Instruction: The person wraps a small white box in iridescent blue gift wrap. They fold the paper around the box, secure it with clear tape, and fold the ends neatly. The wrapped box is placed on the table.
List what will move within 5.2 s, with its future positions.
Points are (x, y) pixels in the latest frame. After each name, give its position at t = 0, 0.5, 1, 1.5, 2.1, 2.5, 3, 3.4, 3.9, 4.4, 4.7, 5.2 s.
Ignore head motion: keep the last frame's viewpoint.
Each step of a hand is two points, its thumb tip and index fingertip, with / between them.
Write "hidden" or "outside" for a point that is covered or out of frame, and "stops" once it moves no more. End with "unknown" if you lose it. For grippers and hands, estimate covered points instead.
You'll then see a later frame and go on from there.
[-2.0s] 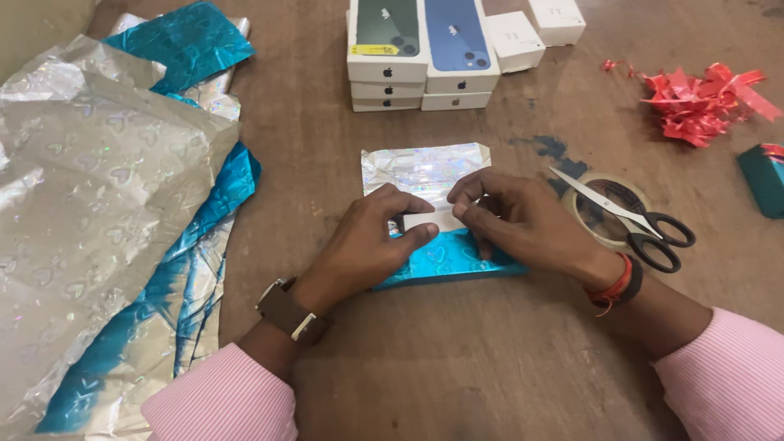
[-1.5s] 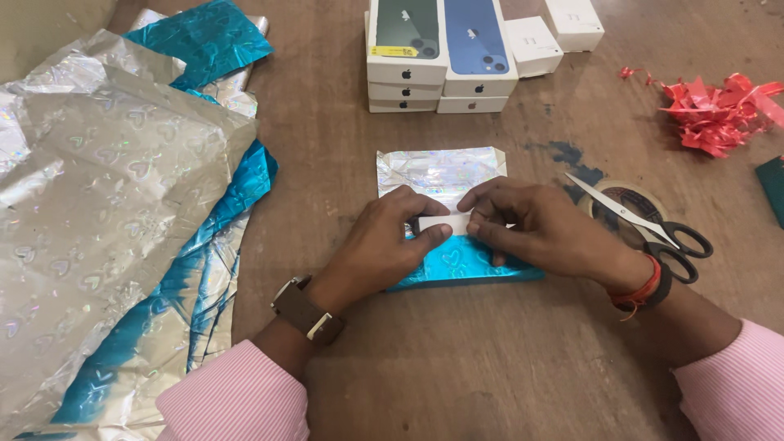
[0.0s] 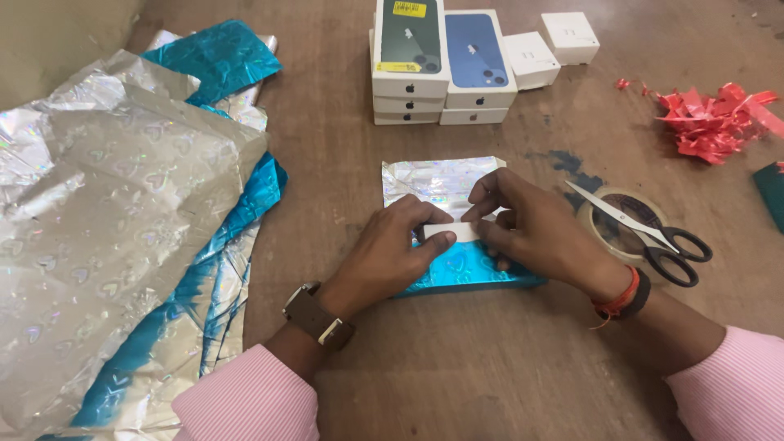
small white box: (454, 232) (459, 231) (458, 230) (458, 232) (456, 230) (455, 230) (454, 230) (474, 231) hidden hidden hidden hidden
left hand: (452, 240)/(447, 223) (451, 240)/(447, 222) (452, 239)/(447, 224) (449, 239)/(444, 221) (446, 237)/(439, 220) (444, 238)/(437, 222) (450, 240)/(436, 205) (451, 245)/(458, 245) (470, 292)/(446, 264) (478, 267)/(463, 268) (472, 286)/(470, 224) (469, 272)/(461, 221)
right hand: (479, 227)/(480, 201) (473, 239)/(470, 209) (466, 239)/(469, 219) (481, 242)/(472, 220) (467, 173)/(473, 135) (482, 166)/(466, 140) (455, 167)/(459, 164) (481, 185)/(478, 180) (492, 230)/(481, 216) (506, 262)/(492, 247) (514, 264)/(484, 246) (523, 258)/(488, 230)

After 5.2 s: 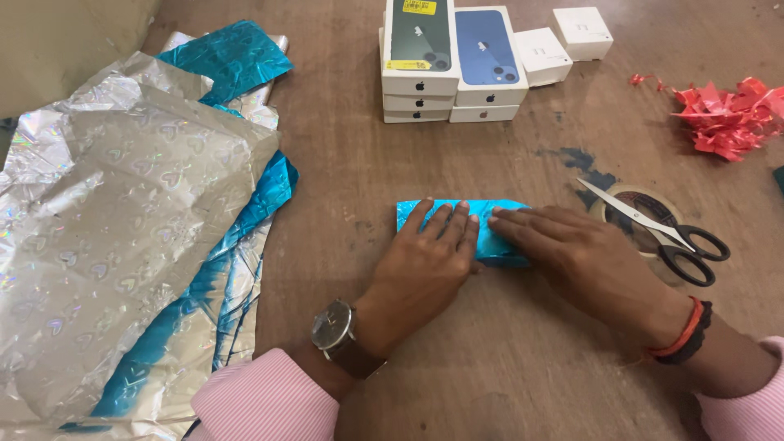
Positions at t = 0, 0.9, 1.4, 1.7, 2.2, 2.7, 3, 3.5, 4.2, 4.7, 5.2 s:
left hand: (478, 268)/(470, 217) (463, 253)/(470, 213) (479, 257)/(462, 226) (466, 257)/(471, 200) (470, 255)/(468, 199) (470, 253)/(468, 207) (470, 253)/(468, 209) (473, 253)/(467, 221) (482, 267)/(481, 211) (471, 262)/(449, 234) (493, 264)/(516, 211)
right hand: (533, 254)/(497, 226) (499, 266)/(488, 217) (485, 263)/(485, 210) (488, 262)/(491, 206) (485, 262)/(482, 200) (497, 258)/(484, 215) (498, 260)/(483, 216) (496, 275)/(483, 221) (509, 266)/(496, 220) (509, 261)/(494, 216) (516, 252)/(502, 214)

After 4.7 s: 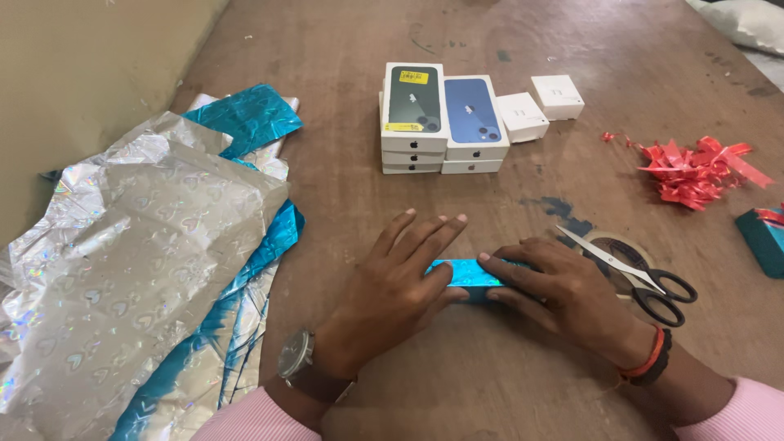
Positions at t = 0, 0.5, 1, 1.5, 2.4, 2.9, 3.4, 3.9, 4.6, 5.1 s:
clear tape roll: (615, 262) (615, 262) (615, 262) (615, 262) (589, 233) (559, 268) (543, 283) (513, 319) stops
black-handled scissors: (636, 272) (636, 272) (636, 272) (636, 272) (600, 258) (565, 324) (546, 334) (525, 372) (600, 290) (599, 268)
left hand: (460, 300)/(441, 274) (481, 302)/(499, 254) (469, 290)/(488, 250) (466, 291)/(484, 250) (489, 280)/(482, 241) (476, 283)/(498, 244) (485, 284)/(491, 261) (480, 279)/(487, 256) stops
right hand: (496, 299)/(481, 258) (503, 291)/(488, 256) (538, 284)/(530, 241) (590, 228)/(588, 195) (575, 279)/(597, 272) (549, 336)/(553, 314) (533, 347)/(540, 325) (512, 386)/(535, 371) (576, 283)/(577, 286) (598, 264)/(557, 271)

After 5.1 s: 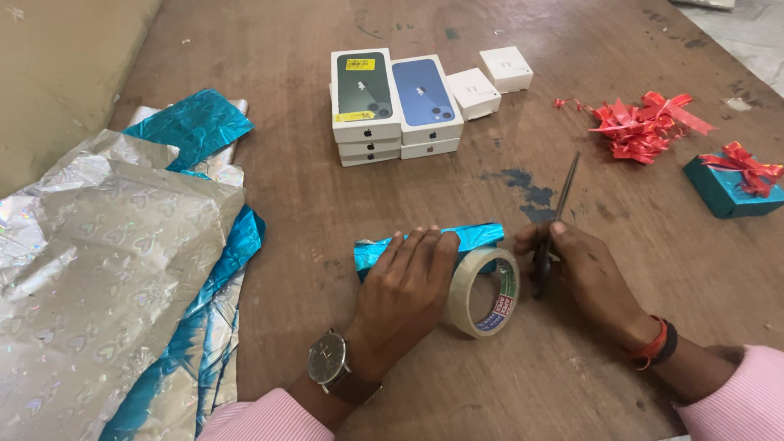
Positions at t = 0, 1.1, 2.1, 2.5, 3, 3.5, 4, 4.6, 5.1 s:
clear tape roll: (484, 293) (474, 292) (470, 294) (469, 295) (461, 299) (456, 305) (470, 303) (542, 247) (539, 247)
black-handled scissors: (554, 233) (528, 341) (484, 328) (483, 327) (476, 338) (506, 345) (477, 355) (562, 256) (570, 254)
right hand: (558, 230)/(522, 242) (613, 366)/(537, 398) (550, 325)/(484, 360) (540, 332)/(484, 363) (475, 371)/(482, 386) (479, 374)/(496, 353) (489, 355)/(493, 342) (555, 276)/(571, 265) (582, 252)/(567, 227)

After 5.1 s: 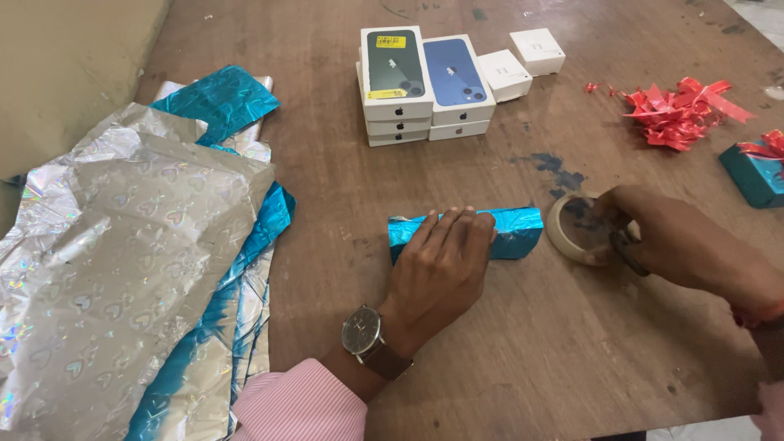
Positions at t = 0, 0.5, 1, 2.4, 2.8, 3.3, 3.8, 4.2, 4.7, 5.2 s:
clear tape roll: (584, 228) (587, 201) (615, 177) stops
black-handled scissors: (616, 236) (609, 207) (632, 184) stops
left hand: (492, 234)/(480, 223) (501, 240)/(483, 218) (493, 235)/(485, 215) (484, 243)/(488, 216) (482, 235)/(488, 208) (484, 226)/(487, 203) (496, 237)/(487, 194) (493, 231)/(490, 193) (480, 222)/(491, 189) (474, 218)/(491, 186)
right hand: (619, 238)/(604, 213) (613, 213)/(605, 185) (584, 246)/(563, 189) (599, 137)/(590, 131) (517, 198)/(533, 149) (513, 208)/(523, 172) (498, 214)/(507, 200) (504, 220)/(491, 201) (510, 230)/(490, 211) (499, 259)/(495, 213)

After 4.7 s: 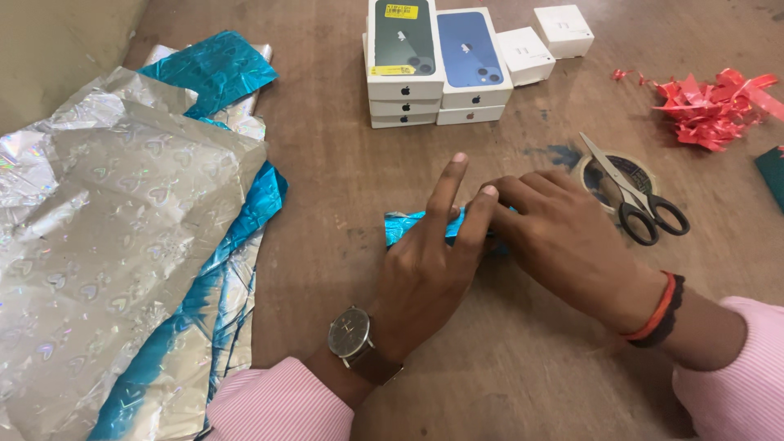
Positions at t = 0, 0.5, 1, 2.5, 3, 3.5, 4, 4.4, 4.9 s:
small blue foil gift wrap sheet: (462, 233) (464, 228) (461, 233) (467, 231) (470, 226) (475, 196) (470, 193) (472, 188) (502, 178)
left hand: (472, 219)/(484, 185) (466, 214)/(484, 182) (485, 235)/(480, 193) (476, 222)/(492, 187) (493, 229)/(500, 181) (469, 225)/(471, 185) (464, 221)/(472, 185) (457, 211)/(464, 188) (447, 215)/(460, 170)
right hand: (505, 228)/(485, 207) (490, 259)/(489, 210) (471, 275)/(474, 212) (480, 254)/(487, 183) (511, 247)/(495, 198) (497, 227)/(498, 184) (501, 224)/(506, 185) (508, 220)/(507, 182) (529, 199)/(527, 167)

